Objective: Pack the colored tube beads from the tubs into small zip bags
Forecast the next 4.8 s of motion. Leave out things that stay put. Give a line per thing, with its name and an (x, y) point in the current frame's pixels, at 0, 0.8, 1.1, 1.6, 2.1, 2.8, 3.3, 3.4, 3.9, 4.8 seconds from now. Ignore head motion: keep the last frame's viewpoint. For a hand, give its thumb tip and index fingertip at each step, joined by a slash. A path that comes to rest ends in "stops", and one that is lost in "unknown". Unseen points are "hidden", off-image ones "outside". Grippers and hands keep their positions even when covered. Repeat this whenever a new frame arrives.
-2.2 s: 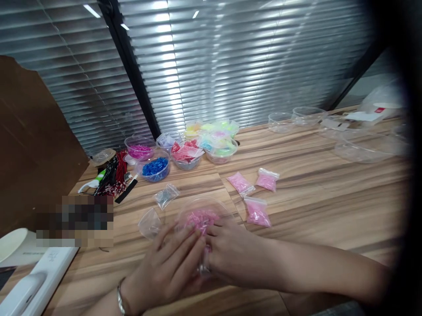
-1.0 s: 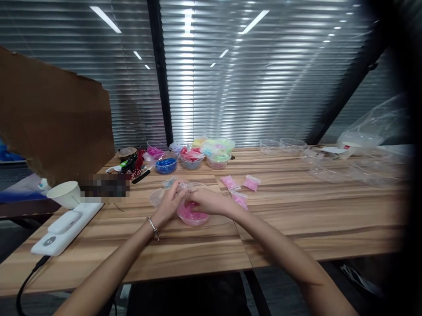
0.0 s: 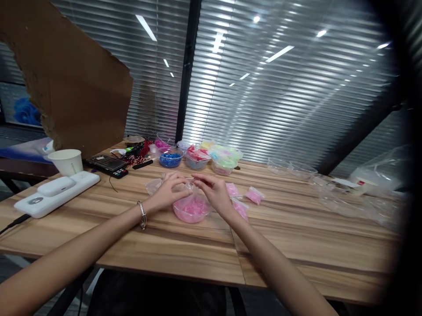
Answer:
right hand: (195, 181)/(191, 175) (196, 182)/(192, 176) (196, 182)/(190, 181) (198, 184)/(190, 184) (202, 185)/(193, 180) stops

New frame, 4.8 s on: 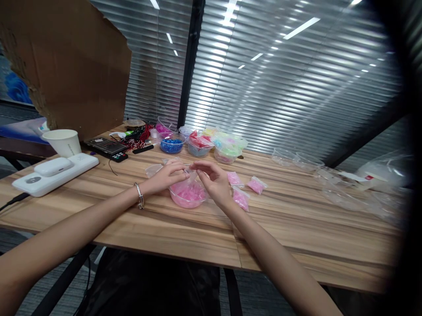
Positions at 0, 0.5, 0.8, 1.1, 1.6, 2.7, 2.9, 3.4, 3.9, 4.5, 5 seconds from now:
left hand: (190, 176)/(192, 173) (190, 176)/(191, 176) (189, 177)/(192, 174) (190, 176)/(192, 174) (190, 176)/(192, 174) (189, 177)/(193, 172) (190, 176)/(194, 173) (190, 177)/(194, 174) (191, 177)/(194, 175) (190, 176)/(194, 172) (186, 168)/(187, 163)
right hand: (198, 170)/(195, 164) (197, 170)/(196, 161) (198, 170)/(196, 163) (197, 171)/(196, 163) (197, 171)/(196, 163) (197, 170)/(195, 164) (200, 167)/(195, 164) (209, 162)/(200, 165) (215, 159)/(201, 170) (210, 161)/(199, 167) (195, 185)/(186, 187)

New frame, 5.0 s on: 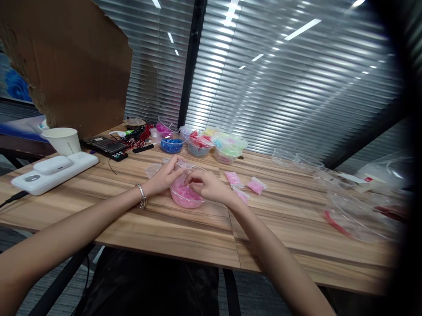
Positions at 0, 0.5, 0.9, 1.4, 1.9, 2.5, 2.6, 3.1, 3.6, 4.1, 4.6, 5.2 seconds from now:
small clear zip bag: (184, 168) (187, 170) (187, 169) (187, 169) (185, 168) (190, 172) stops
left hand: (186, 167)/(187, 162) (189, 170)/(191, 165) (189, 171)/(191, 164) (189, 171)/(190, 164) (190, 171)/(190, 165) (191, 181)/(197, 172) stops
right hand: (195, 185)/(186, 186) (192, 196)/(183, 192) (191, 194)/(186, 193) (190, 186)/(185, 185) (195, 172)/(194, 168) (199, 166)/(198, 165) (199, 166)/(197, 165) (199, 166)/(194, 166) (198, 168)/(194, 170) (197, 168)/(192, 166) stops

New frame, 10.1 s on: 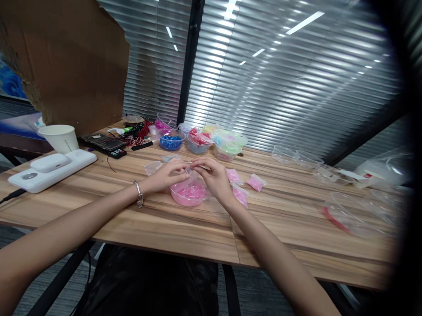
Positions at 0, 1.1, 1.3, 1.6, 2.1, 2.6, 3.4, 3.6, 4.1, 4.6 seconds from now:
left hand: (190, 177)/(195, 169) (190, 178)/(194, 171) (190, 178)/(194, 170) (190, 178)/(194, 170) (190, 178)/(193, 171) (191, 178)/(192, 174) (189, 180)/(192, 173) (189, 179)/(192, 173) (188, 176)/(192, 166) (184, 164)/(186, 155)
right hand: (196, 167)/(191, 166) (195, 169)/(191, 167) (196, 168)/(191, 166) (197, 168)/(191, 167) (195, 168)/(190, 166) (194, 169)/(190, 165) (196, 173)/(186, 161) (197, 175)/(187, 161) (199, 176)/(191, 160) (200, 179)/(190, 177)

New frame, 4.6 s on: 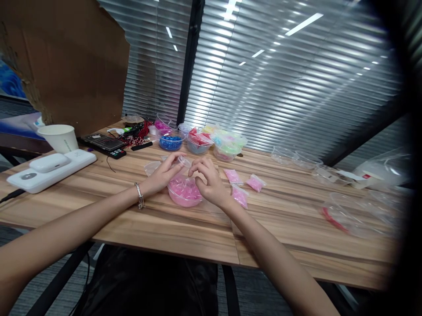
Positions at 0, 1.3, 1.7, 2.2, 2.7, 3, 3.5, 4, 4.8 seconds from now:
left hand: (184, 165)/(186, 155) (187, 169)/(191, 159) (186, 167)/(188, 159) (189, 175)/(193, 166) (188, 173)/(193, 165) (188, 174)/(193, 166) (188, 173)/(192, 167) (188, 174)/(193, 166) (184, 164)/(187, 157)
right hand: (200, 180)/(190, 178) (191, 179)/(185, 180) (195, 167)/(191, 165) (197, 165)/(191, 163) (197, 165)/(191, 163) (196, 166)/(191, 163) (200, 165)/(189, 161) (198, 167)/(189, 162) (188, 193)/(180, 188)

